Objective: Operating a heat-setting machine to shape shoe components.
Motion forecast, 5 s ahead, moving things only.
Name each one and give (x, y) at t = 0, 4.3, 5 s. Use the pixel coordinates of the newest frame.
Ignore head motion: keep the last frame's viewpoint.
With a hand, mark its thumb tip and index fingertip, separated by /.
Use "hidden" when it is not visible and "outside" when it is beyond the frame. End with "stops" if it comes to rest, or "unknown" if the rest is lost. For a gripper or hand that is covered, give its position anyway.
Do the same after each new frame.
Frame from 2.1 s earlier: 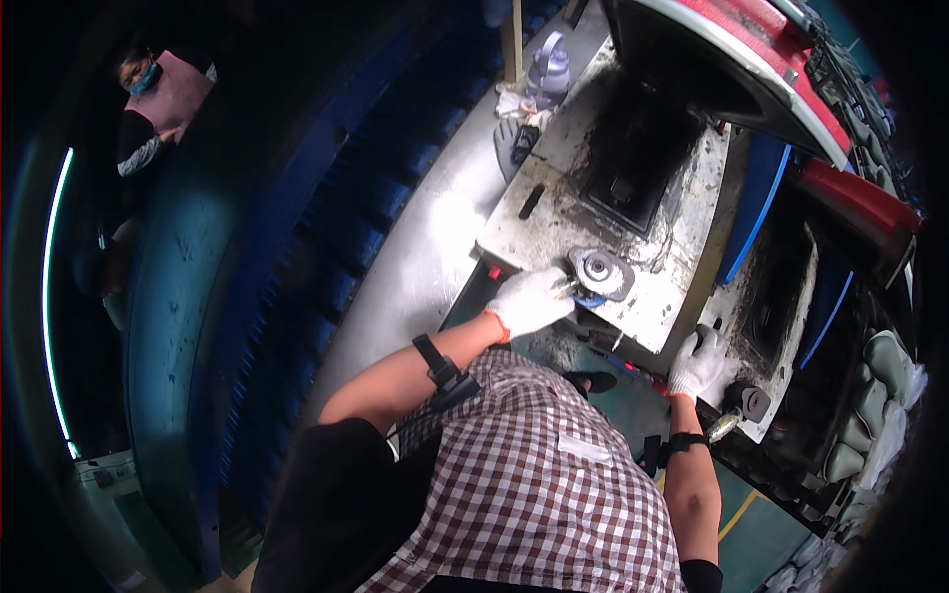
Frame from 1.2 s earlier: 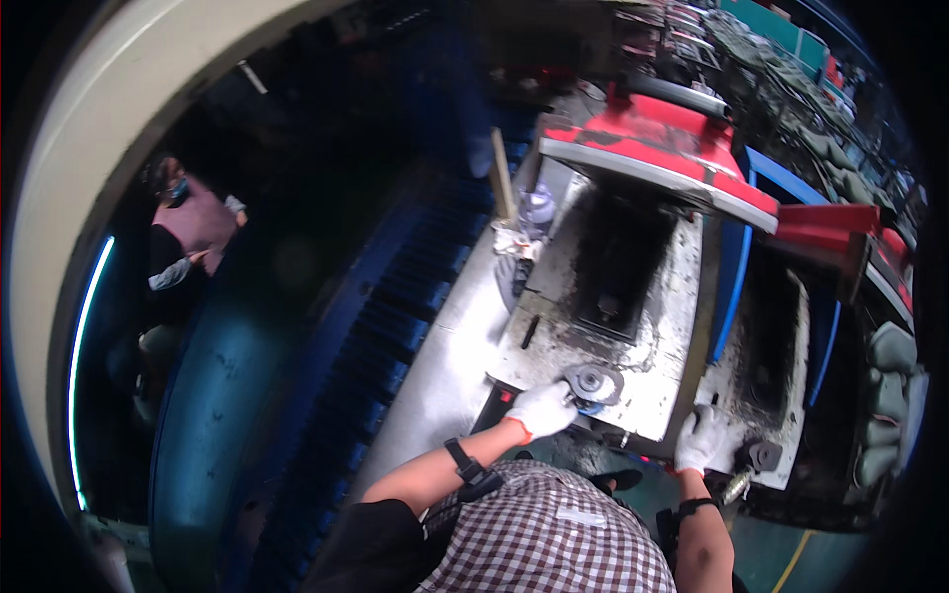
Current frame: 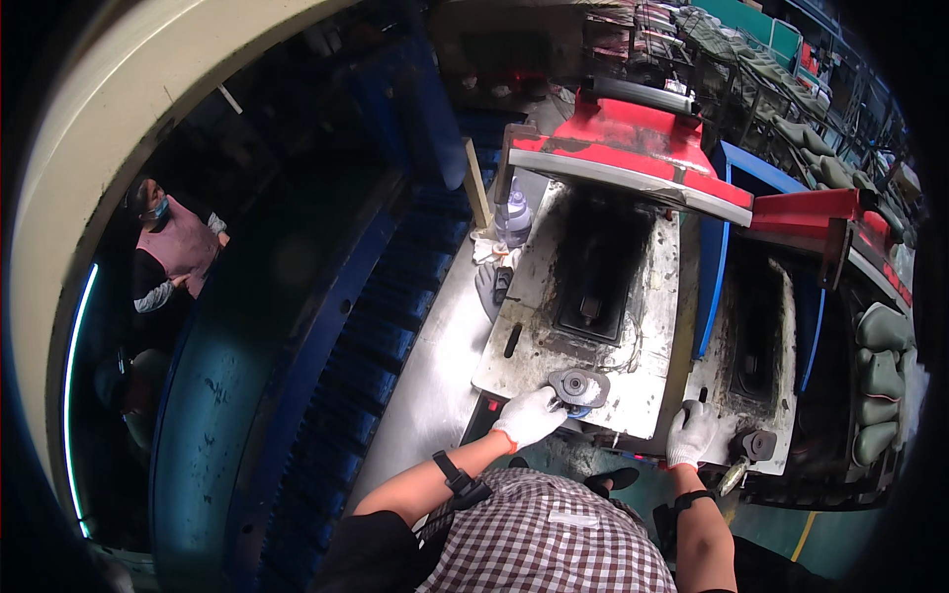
brass-handled lever with grey oval cam: (566, 396) (571, 390) (530, 448)
left hand: (564, 413)/(554, 399) (555, 405)/(555, 397) outside
right hand: (684, 414)/(687, 408) (679, 404)/(698, 391) (678, 407)/(684, 399)

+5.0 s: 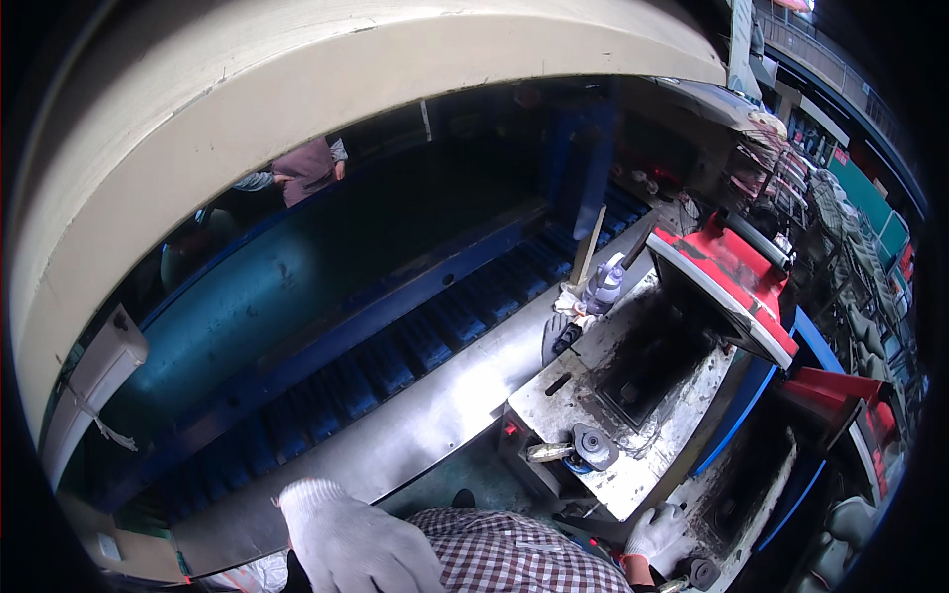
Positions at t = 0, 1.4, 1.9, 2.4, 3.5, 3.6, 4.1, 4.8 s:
left hand: outside (555, 466)/(549, 441) (561, 452)/(553, 445) (567, 458)/(561, 447) (569, 460)/(563, 451) (571, 461)/(563, 451) (585, 461)/(572, 456) (587, 473)/(574, 479)

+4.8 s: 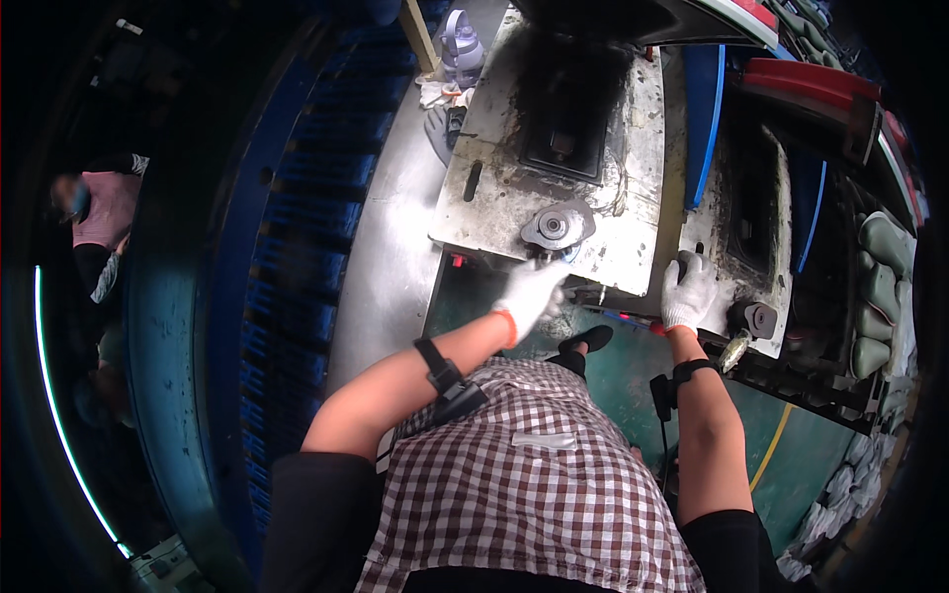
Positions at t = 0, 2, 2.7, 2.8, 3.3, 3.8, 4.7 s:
left hand: (569, 262)/(560, 276) (523, 272)/(508, 254) (510, 286)/(500, 259) (524, 295)/(514, 260) (490, 266)/(491, 264) (526, 295)/(506, 260) (521, 273)/(516, 271)

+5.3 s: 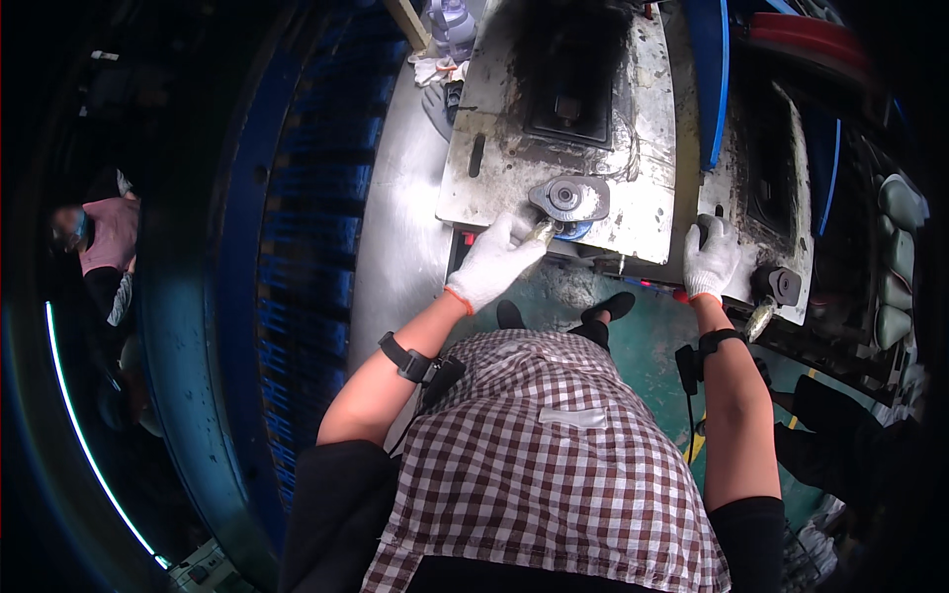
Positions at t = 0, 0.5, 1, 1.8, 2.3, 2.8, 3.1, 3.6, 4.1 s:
left hand: (543, 249)/(524, 235) (548, 253)/(529, 223) (540, 244)/(526, 222) (553, 237)/(535, 222) (544, 216)/(534, 232) (536, 206)/(538, 231) (555, 227)/(536, 218) stops

